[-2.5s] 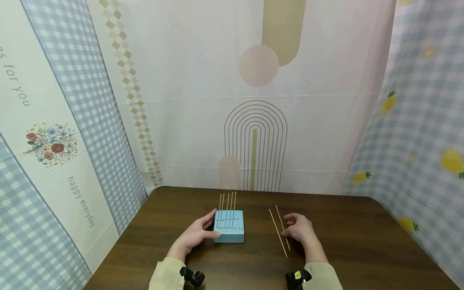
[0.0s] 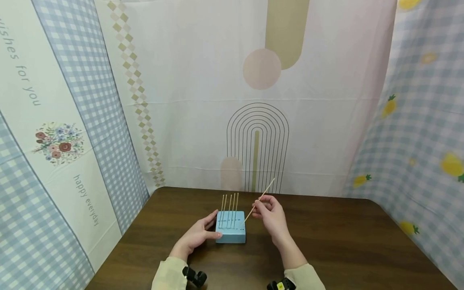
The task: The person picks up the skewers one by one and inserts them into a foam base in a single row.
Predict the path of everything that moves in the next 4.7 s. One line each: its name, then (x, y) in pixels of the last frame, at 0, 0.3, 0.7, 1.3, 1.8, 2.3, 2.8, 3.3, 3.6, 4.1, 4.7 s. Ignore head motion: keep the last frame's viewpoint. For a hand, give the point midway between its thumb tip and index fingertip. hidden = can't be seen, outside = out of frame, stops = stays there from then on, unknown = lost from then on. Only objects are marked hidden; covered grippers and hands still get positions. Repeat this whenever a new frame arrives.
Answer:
thin wooden skewer: (260, 200) (258, 200) (251, 206) (246, 207) (242, 208) (241, 208) stops
right hand: (258, 200) (256, 202) (252, 203) (246, 208) (242, 211) (242, 211) (241, 211) (241, 211) (240, 212) stops

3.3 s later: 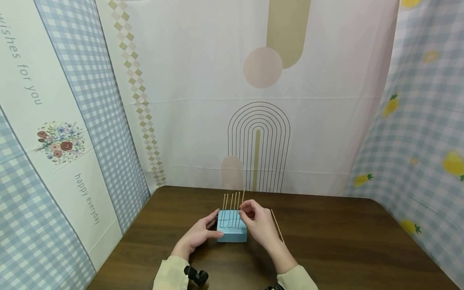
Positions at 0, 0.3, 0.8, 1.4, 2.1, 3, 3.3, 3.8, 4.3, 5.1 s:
right hand: (242, 210) (241, 211) (240, 214) (240, 213) (240, 214) (241, 215) (240, 217) (243, 217) (270, 216) (278, 227)

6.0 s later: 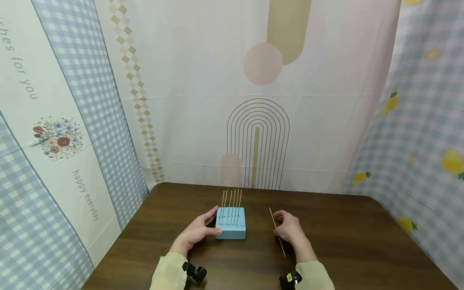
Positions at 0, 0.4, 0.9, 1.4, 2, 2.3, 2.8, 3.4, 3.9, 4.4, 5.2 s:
thin wooden skewer: (278, 231) (278, 231) (277, 232) (280, 229) (273, 221) (265, 210) (257, 201) (251, 203) (250, 204) (249, 204) (244, 209)
right hand: (277, 224) (278, 223) (277, 224) (279, 221) (275, 209) (269, 201) (259, 197) (253, 201) (252, 202) (250, 203) (247, 209)

